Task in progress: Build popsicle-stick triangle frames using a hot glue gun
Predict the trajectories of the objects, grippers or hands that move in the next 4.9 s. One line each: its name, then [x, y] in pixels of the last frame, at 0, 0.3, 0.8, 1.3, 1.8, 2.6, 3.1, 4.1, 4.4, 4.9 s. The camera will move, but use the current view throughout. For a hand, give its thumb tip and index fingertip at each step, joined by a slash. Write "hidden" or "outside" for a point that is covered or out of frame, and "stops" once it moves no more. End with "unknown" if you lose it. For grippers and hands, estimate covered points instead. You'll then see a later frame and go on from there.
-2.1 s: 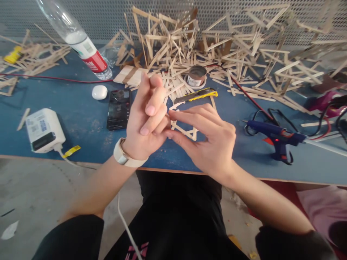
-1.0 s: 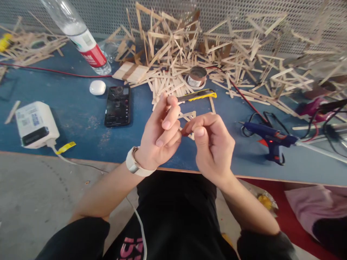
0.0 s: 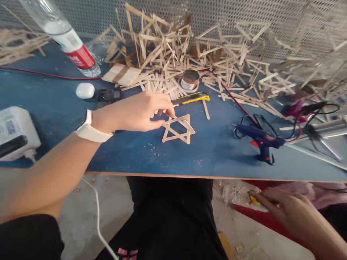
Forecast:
popsicle-stick triangle frame: [179, 128] [179, 128] [185, 116] [189, 117] [192, 122] [198, 119] [204, 123] [201, 135] stops
popsicle-stick triangle frame: [177, 132] [177, 132] [177, 132] [190, 130] [192, 131] [194, 131] [196, 130] [195, 135] stops
left hand: [167, 120]/[171, 121] [163, 126]/[169, 120] [170, 112]/[169, 113] [174, 112]/[172, 114] [175, 117]/[173, 121] [175, 123]/[182, 117] [182, 126]/[183, 129] [182, 137]/[191, 135] [183, 137]/[189, 135] [186, 141]/[187, 138]
right hand: [253, 193]/[259, 202] [258, 186]/[248, 181] [190, 137]/[199, 114] [199, 134]/[201, 114] [199, 137]/[201, 128] [199, 129]/[196, 127] [198, 132]/[199, 129] [197, 133]/[203, 128] [202, 135]/[205, 134] [201, 131]/[206, 124]

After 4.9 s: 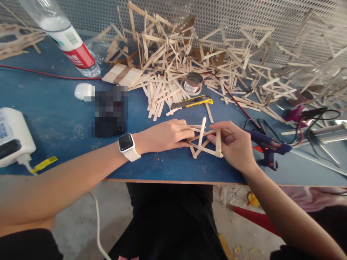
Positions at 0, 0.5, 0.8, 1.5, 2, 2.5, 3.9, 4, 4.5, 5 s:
popsicle-stick triangle frame: [208, 140] [208, 141] [206, 134] [202, 127] [189, 128] [181, 123] [198, 121] [200, 120] [203, 122] [203, 131]
popsicle-stick triangle frame: [198, 141] [199, 141] [199, 139] [197, 138] [191, 139] [191, 136] [191, 136] [191, 136] [190, 139] [190, 142]
left hand: [191, 146]/[191, 142] [188, 147]/[191, 143] [189, 145]/[190, 141] [189, 133]/[186, 136] [182, 122]/[184, 126] [180, 113]/[186, 114] [186, 104]/[198, 97] [174, 96]/[178, 95] [191, 127]/[197, 124] [188, 132]/[190, 132]
right hand: [207, 136]/[211, 129] [208, 135]/[212, 130] [211, 135]/[213, 135] [209, 142]/[210, 138] [200, 150]/[202, 143] [202, 150]/[200, 145] [202, 128]/[195, 126] [201, 127]/[197, 125] [203, 129]/[204, 128] [190, 137]/[194, 133]

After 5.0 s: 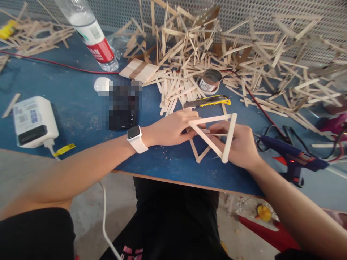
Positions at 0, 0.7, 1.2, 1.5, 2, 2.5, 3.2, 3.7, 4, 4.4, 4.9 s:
popsicle-stick triangle frame: [217, 133] [212, 126] [213, 119] [212, 118] [211, 115] [208, 116] [210, 116] [212, 110] [213, 106] [223, 119] [217, 127]
popsicle-stick triangle frame: [201, 143] [201, 137] [201, 134] [202, 134] [201, 135] [202, 134] [202, 135] [203, 136] [207, 147] [208, 163] [207, 155]
left hand: [200, 132]/[202, 133] [198, 130]/[196, 131] [198, 128]/[196, 129] [198, 127]/[192, 129] [199, 129]/[188, 131] [202, 127]/[185, 132] [198, 129]/[188, 133] [202, 133]/[186, 136] [209, 143]/[196, 147] [213, 152]/[197, 158] [219, 136]/[204, 152]
right hand: [202, 138]/[207, 134] [206, 138]/[207, 132] [217, 143]/[220, 129] [227, 140]/[231, 125] [231, 137]/[230, 124] [233, 134]/[231, 127] [229, 139]/[234, 129] [228, 131]/[238, 116] [238, 122]/[252, 107] [243, 124]/[255, 118] [237, 119]/[240, 116]

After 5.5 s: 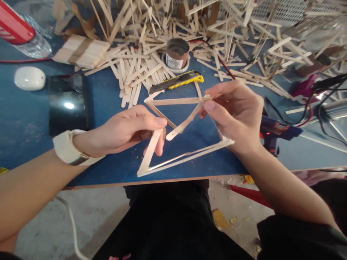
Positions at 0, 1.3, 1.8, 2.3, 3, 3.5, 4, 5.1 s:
popsicle-stick triangle frame: [176, 105] [183, 126] [184, 118] [186, 114] [168, 118] [171, 132] [171, 116] [182, 105]
popsicle-stick triangle frame: [178, 155] [173, 132] [173, 133] [170, 135] [165, 136] [164, 141] [165, 134] [168, 119]
left hand: [177, 126]/[162, 156] [161, 110]/[154, 139] [168, 125]/[169, 122] unknown
right hand: [202, 104]/[207, 98] [192, 128]/[190, 132] [191, 117]/[192, 114] [191, 118]/[195, 98] [190, 127]/[189, 119] [169, 113]/[147, 107] [180, 98]/[169, 97] [184, 93]/[184, 86]

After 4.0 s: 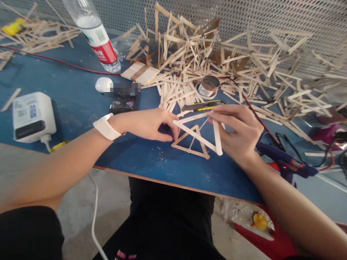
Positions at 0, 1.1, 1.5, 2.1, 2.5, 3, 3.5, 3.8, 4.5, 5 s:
popsicle-stick triangle frame: [203, 130] [212, 124] [210, 124] [210, 124] [209, 124] [215, 128] [208, 122] [209, 123] [207, 114] [207, 114]
popsicle-stick triangle frame: [192, 143] [196, 132] [198, 132] [198, 132] [199, 132] [200, 130] [199, 130] [202, 129] [199, 127] [199, 127]
left hand: [175, 139]/[176, 143] [187, 148]/[195, 153] [187, 143]/[193, 149] [194, 141]/[196, 146] [197, 141]/[205, 137] [194, 144]/[198, 144] [191, 147]/[197, 149] [196, 147]/[198, 142] [189, 139]/[189, 138] [187, 137]/[187, 137]
right hand: [212, 119]/[207, 117] [215, 115]/[218, 111] [217, 116]/[220, 111] [217, 116]/[219, 111] [216, 116]/[219, 110] [217, 116]/[219, 111] [216, 116]/[223, 110] [215, 117]/[223, 106] [217, 122]/[226, 113] [217, 122]/[225, 114]

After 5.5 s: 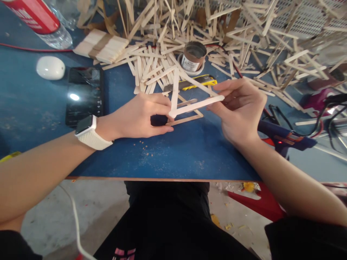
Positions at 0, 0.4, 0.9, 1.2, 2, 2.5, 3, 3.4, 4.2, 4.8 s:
left hand: [174, 128]/[173, 125] [173, 125]/[171, 129] [171, 124]/[169, 128] [171, 124]/[169, 130] [171, 123]/[173, 125] [171, 127]/[175, 130] [170, 130]/[173, 134] [167, 129]/[172, 132] [170, 125]/[172, 130] [174, 124]/[171, 129]
right hand: [205, 102]/[213, 91] [203, 102]/[213, 90] [201, 103]/[212, 92] [200, 103]/[212, 91] [201, 102]/[212, 92] [205, 102]/[212, 93] [203, 101]/[211, 92] [200, 103]/[211, 93] [199, 106]/[210, 93] [199, 107]/[210, 92]

